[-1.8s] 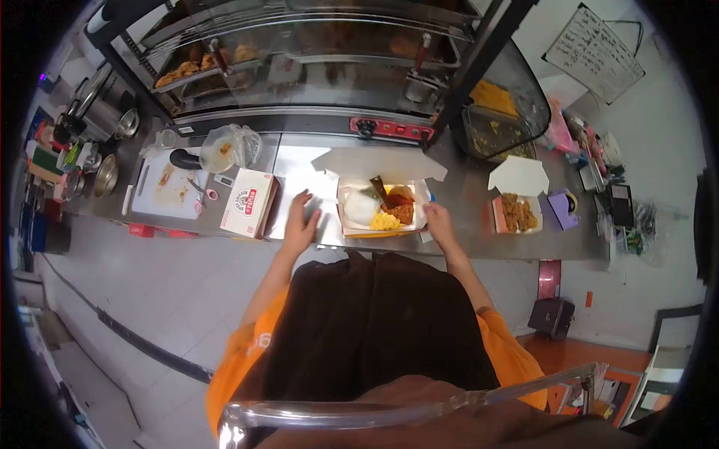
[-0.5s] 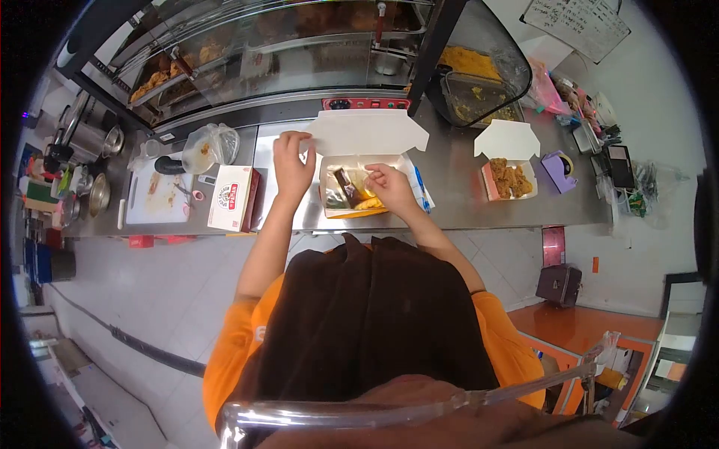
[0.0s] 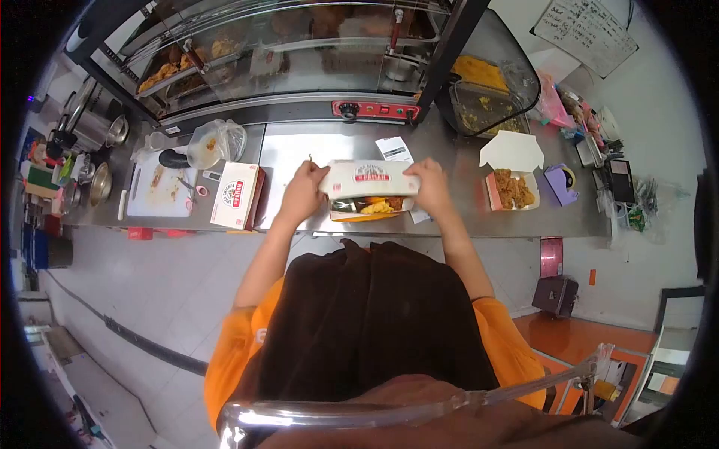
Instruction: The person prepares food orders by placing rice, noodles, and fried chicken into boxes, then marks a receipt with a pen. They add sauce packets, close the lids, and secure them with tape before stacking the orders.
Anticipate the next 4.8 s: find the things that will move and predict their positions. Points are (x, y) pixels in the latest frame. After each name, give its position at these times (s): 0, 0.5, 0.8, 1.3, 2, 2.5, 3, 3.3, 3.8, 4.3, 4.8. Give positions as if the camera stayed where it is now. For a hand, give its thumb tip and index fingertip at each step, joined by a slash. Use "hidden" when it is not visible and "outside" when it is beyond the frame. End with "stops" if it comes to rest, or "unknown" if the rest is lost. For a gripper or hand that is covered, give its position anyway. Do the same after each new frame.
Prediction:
white and red meal box: (368, 189) (370, 189) (371, 185) (370, 187) (385, 189) (368, 177) (351, 174) (348, 175) (347, 174) (346, 174) (384, 157)
left hand: (320, 189)/(327, 168) (332, 176)/(333, 165) (352, 197)/(332, 164) (351, 214)/(360, 177) (371, 217)/(377, 179) (382, 193)/(373, 159) (383, 181)/(360, 159) (380, 182)/(358, 159) unknown
right hand: (410, 187)/(409, 166) (405, 169)/(406, 152) (394, 194)/(409, 163) (395, 217)/(382, 179) (401, 194)/(404, 170) (544, 209)/(565, 213) (560, 195)/(572, 189) (564, 187)/(560, 187) (566, 200)/(565, 200) (564, 199)/(571, 196) (475, 179)/(483, 151)

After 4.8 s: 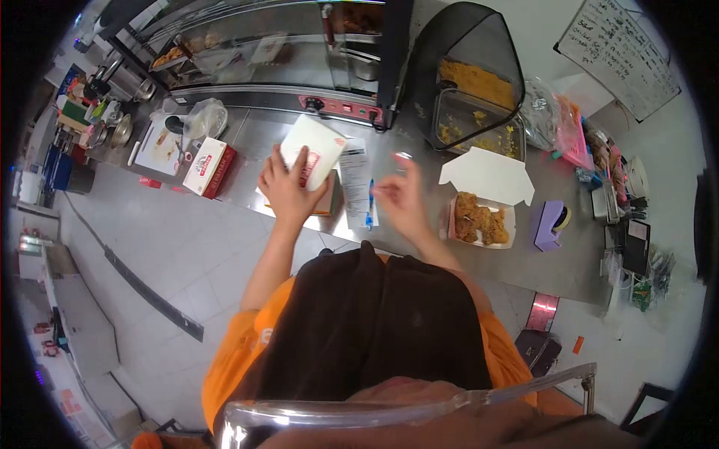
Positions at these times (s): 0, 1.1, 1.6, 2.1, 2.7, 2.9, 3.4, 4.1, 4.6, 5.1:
white and red meal box: (310, 154) (265, 142) (276, 154) stops
white and yellow slogan box: (322, 199) (305, 183) (310, 178) (265, 139) (258, 135) stops
white and red meal box: (209, 168) (209, 168) (209, 168) (209, 168) (215, 177) (217, 194) (309, 174) (325, 195) (314, 206) (314, 206)
printed paper receipt: (357, 183) (357, 183) (357, 183) (357, 183) (357, 183) (357, 183) (357, 183) (357, 183) (356, 188) (307, 192)
left hand: (323, 181)/(306, 149) (281, 172)/(276, 138) (296, 202)/(304, 170) (254, 163)/(254, 128) (224, 174)/(202, 157) (222, 185)/(198, 180) (305, 187)/(277, 149) (328, 204)/(302, 177) (354, 174)/(341, 163) (310, 183)/(299, 167)
right hand: (382, 191)/(402, 159) (309, 192)/(311, 155) (308, 185)/(335, 163) (382, 212)/(407, 196) (560, 252)/(563, 256) (563, 234)/(557, 235) (551, 254)/(549, 253) (562, 237)/(567, 236) (548, 264)/(565, 266) (466, 211)/(476, 203)

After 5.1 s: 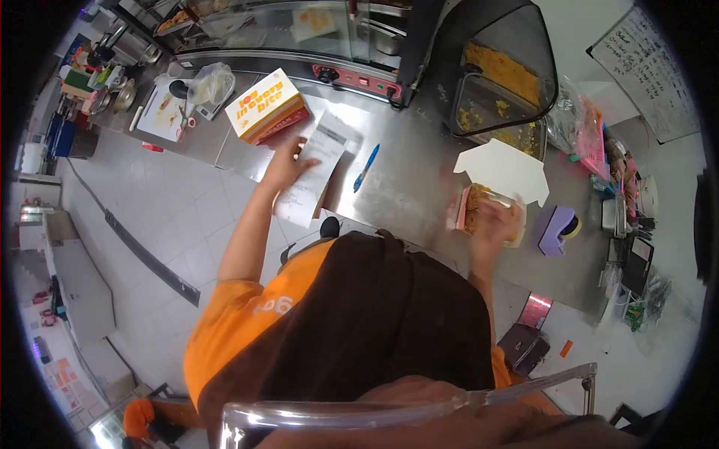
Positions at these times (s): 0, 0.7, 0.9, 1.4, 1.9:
white and red meal box: (313, 204) (264, 161) (262, 160) (257, 161) (280, 169)
left hand: (318, 159)/(307, 141) (305, 164)/(286, 149) (307, 165)/(288, 150) (301, 165)/(283, 147) (303, 182)/(292, 156)
right hand: (480, 208)/(491, 202) (323, 179)/(335, 144) (326, 180)/(342, 150) (302, 158)/(305, 155) (322, 186)/(330, 185)

